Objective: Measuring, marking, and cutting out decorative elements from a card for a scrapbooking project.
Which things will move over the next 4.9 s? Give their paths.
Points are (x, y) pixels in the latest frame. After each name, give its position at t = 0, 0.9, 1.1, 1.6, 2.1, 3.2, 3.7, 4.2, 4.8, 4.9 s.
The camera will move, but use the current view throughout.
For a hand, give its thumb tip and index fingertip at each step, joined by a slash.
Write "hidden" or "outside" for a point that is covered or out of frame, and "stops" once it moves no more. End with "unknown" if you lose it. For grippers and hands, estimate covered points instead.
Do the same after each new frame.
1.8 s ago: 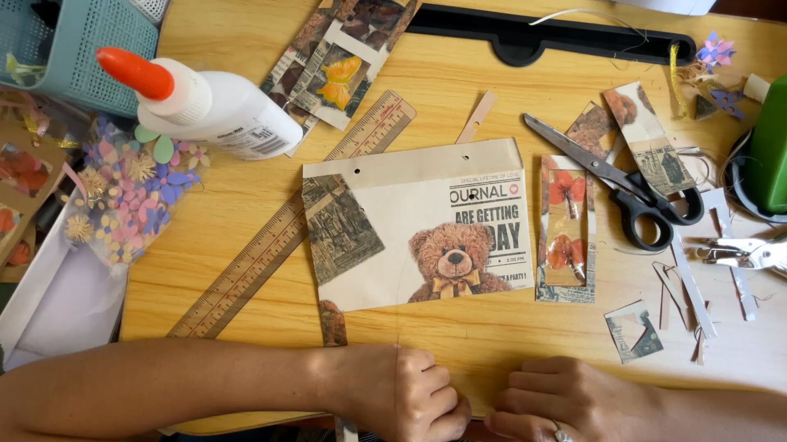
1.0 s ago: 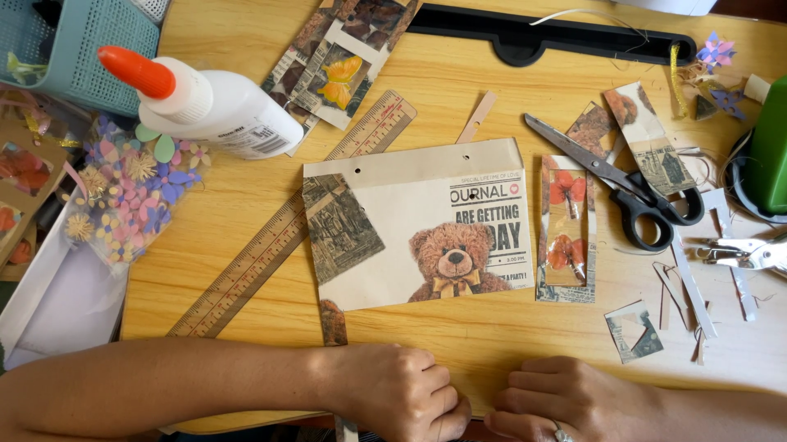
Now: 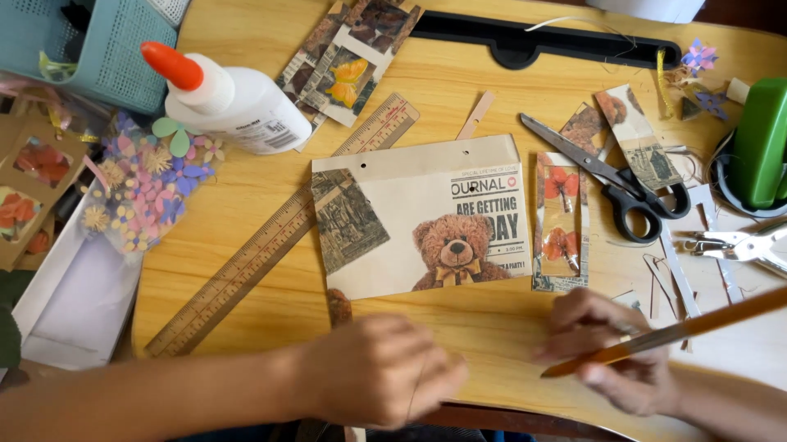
clear plastic ruler: (285, 230) (305, 211) (309, 215) (306, 184) (409, 281) (415, 286) (437, 284) (460, 282) (460, 276) (460, 275)
orange pencil: (676, 333) (559, 377) (558, 377) (555, 373) (555, 376) (549, 367) (549, 368) (560, 361) (553, 350) (552, 350)
teddy bear printed card: (421, 217) (427, 236) (427, 236) (430, 234) (428, 230) stops
left hand: (450, 379)/(455, 367) (257, 282)/(252, 248) (259, 283)/(242, 257) (206, 319)/(241, 297) (397, 412)/(422, 324) (425, 318)/(412, 195) (446, 315)/(431, 193) (467, 315)/(459, 192) stops
right hand: (582, 369)/(541, 356) (504, 339)/(498, 318) (502, 335)/(498, 318) (502, 333)/(497, 315) (513, 324)/(496, 313) (514, 318)/(490, 303) (511, 320)/(489, 304) (522, 320)/(497, 298) (521, 313)/(494, 293) (521, 312)/(496, 291)

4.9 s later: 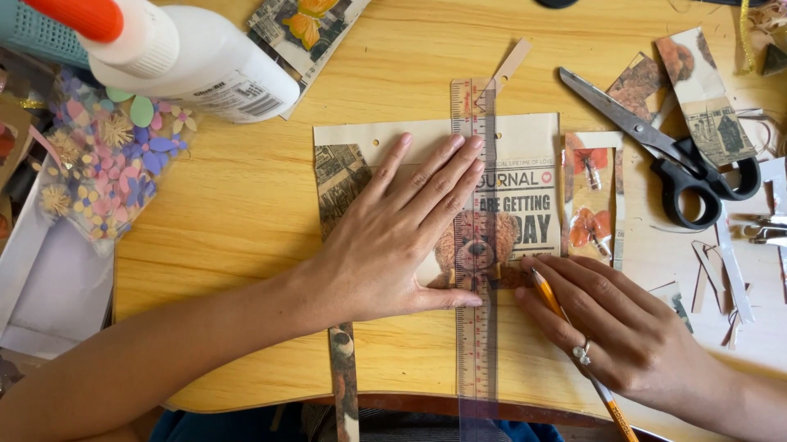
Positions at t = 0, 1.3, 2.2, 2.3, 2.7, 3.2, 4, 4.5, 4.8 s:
clear plastic ruler: (476, 264) (478, 263) (476, 261) (477, 261) (477, 262) (458, 258) stops
orange pencil: (585, 361) (603, 344) stops
left hand: (485, 310)/(479, 162) (489, 307)/(482, 161) (485, 307)/(480, 161) (486, 307)/(480, 160) (487, 307)/(482, 161) (453, 277)/(458, 154) (466, 300)/(467, 160) stops
right hand: (548, 313)/(520, 289) (564, 295)/(545, 273) (558, 299)/(541, 271) stops

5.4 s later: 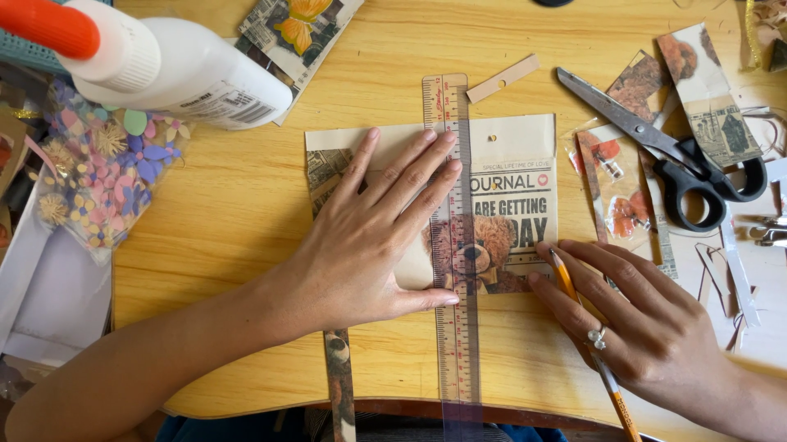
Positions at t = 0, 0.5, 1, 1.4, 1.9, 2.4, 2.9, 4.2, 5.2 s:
clear plastic ruler: (455, 263) (455, 262) (455, 262) (416, 257) (420, 259) (427, 259) (428, 259) (435, 259) (474, 264)
left hand: (461, 305)/(459, 163) (461, 304)/(459, 163) (459, 305)/(461, 166) (423, 301)/(426, 157) (427, 301)/(428, 158) (430, 303)/(432, 159) (433, 302)/(432, 158) (440, 304)/(437, 157) (479, 307)/(476, 159)

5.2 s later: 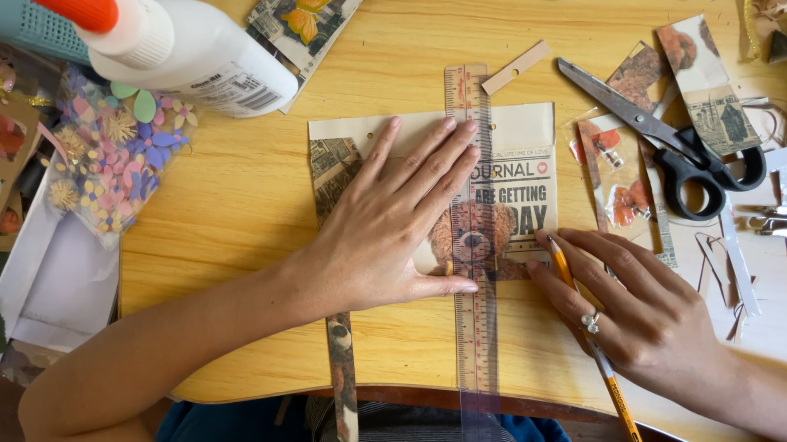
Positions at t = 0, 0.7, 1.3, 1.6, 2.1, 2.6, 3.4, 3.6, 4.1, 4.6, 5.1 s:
clear plastic ruler: (475, 252) (476, 251) (476, 250) (475, 250) (475, 250) (473, 250) (486, 254) (486, 253) (479, 253) (496, 254) (491, 252)
left hand: (479, 295)/(478, 148) (482, 295)/(480, 147) (481, 295)/(478, 148) (480, 296)/(477, 148) (480, 294)/(477, 148) (478, 295)/(475, 148) (491, 284)/(489, 157) (491, 285)/(489, 153) (479, 287)/(473, 139) (489, 286)/(512, 141) (494, 280)/(496, 148)

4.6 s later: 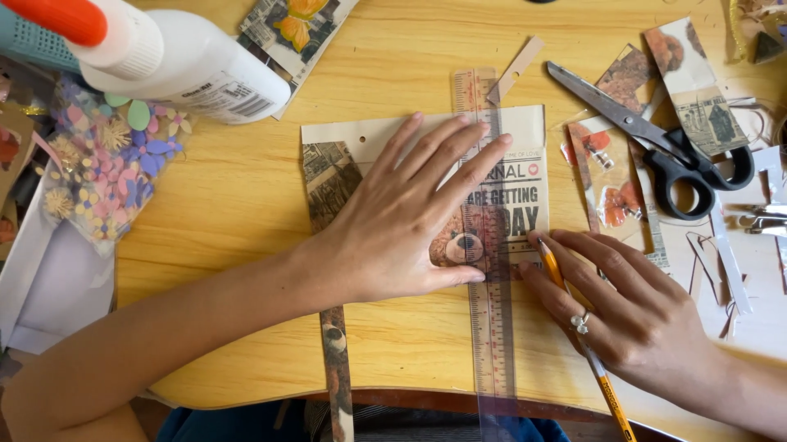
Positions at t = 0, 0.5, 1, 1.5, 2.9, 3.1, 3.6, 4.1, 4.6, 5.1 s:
orange pencil: (587, 341) (584, 336) (584, 334) (585, 334) (586, 334) (689, 339) (661, 232) (639, 221) (630, 239) (639, 332)
left hand: (483, 286)/(501, 144) (487, 281)/(486, 150) (485, 282)/(482, 149) (484, 284)/(484, 143) (484, 285)/(483, 161) stops
right hand: (548, 286)/(526, 266) (547, 285)/(526, 264) (548, 285)/(526, 262) (552, 286)/(529, 264) (546, 287)/(529, 265) (668, 343)/(582, 287) (575, 190)/(608, 199) (556, 172)/(590, 188) (534, 184)/(557, 199) (541, 282)/(557, 284)

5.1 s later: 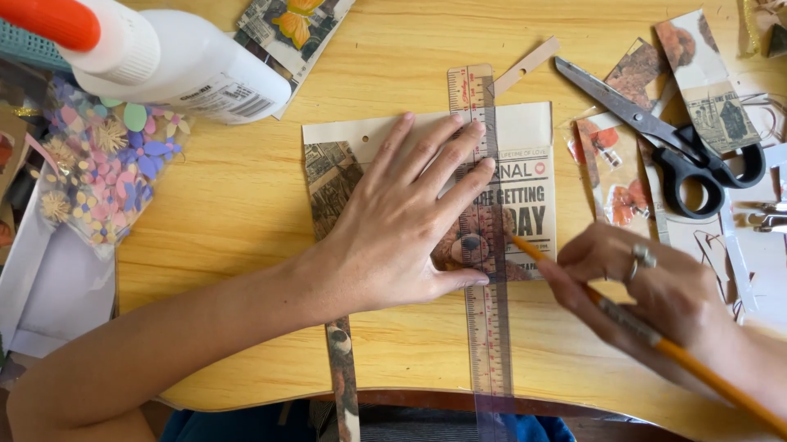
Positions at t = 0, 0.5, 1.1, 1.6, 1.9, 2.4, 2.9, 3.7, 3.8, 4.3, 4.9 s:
clear plastic ruler: (484, 250) (486, 253) (413, 274) (423, 269) (422, 266) stops
orange pencil: (649, 338) (659, 382) (623, 351) (622, 347) (616, 336) (612, 328) (609, 328) (611, 328) (610, 327) (610, 327) (682, 300)
left hand: (486, 288)/(489, 165) (488, 287)/(490, 165) (424, 302)/(410, 171) (431, 297)/(421, 167) stops
right hand: (548, 286)/(565, 287) (564, 345)/(576, 348) (563, 295)/(531, 258) (565, 290)/(533, 255) (563, 288)/(532, 251) (562, 288)/(532, 250) (561, 286)/(532, 248) (563, 286)/(534, 249) (562, 286)/(532, 247) (563, 286)/(533, 248) (624, 246)/(623, 233)

